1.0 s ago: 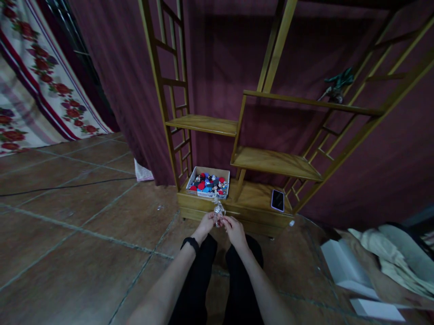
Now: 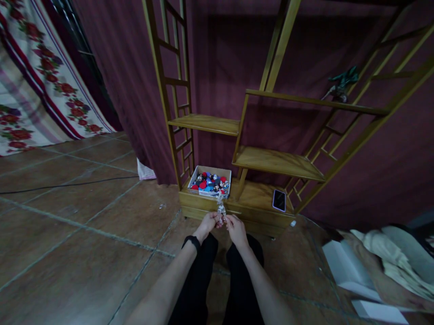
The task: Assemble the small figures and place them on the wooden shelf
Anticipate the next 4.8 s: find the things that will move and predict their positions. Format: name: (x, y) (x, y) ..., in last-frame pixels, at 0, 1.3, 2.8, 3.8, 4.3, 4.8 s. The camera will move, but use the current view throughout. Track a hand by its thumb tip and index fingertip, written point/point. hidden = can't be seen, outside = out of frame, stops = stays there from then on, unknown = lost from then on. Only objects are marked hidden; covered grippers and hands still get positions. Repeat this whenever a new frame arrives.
small silver-white figurine: (221, 209) (219, 208) (230, 207) (225, 209) (229, 208) (225, 210)
right hand: (228, 219)/(222, 219) (227, 220)/(223, 216) (235, 218)/(231, 217) (231, 218)/(227, 218) stops

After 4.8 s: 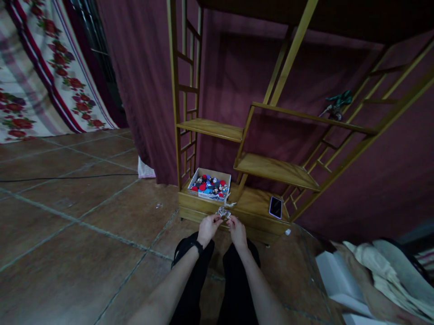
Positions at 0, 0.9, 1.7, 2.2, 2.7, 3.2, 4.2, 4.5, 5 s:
small silver-white figurine: (224, 212) (220, 210) (219, 211) (218, 211) (219, 211) (218, 210) (228, 210) (228, 210) (234, 208)
right hand: (231, 222)/(226, 218) (228, 222)/(227, 217) (225, 222)/(225, 220) (227, 219)/(225, 218) (222, 224)/(219, 222) (229, 219)/(225, 216) (232, 220)/(229, 221) (234, 220)/(230, 220) (237, 218)/(234, 217)

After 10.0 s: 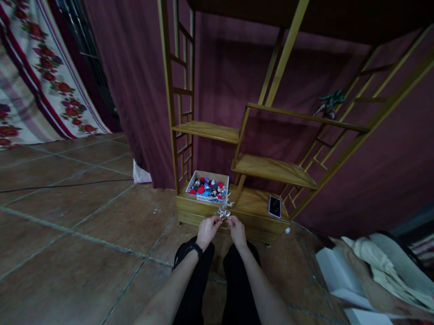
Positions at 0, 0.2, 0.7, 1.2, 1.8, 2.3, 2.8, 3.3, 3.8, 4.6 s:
small silver-white figurine: (223, 211) (222, 211) (224, 211) (227, 212) (231, 216) (230, 214) (229, 213) (227, 212) stops
left hand: (221, 222)/(221, 220) (220, 222)/(221, 219) (220, 224)/(221, 221) (220, 228)/(221, 224) (219, 231)/(224, 223) (218, 230)/(224, 221) (223, 227)/(223, 220) (222, 221)/(223, 221) stops

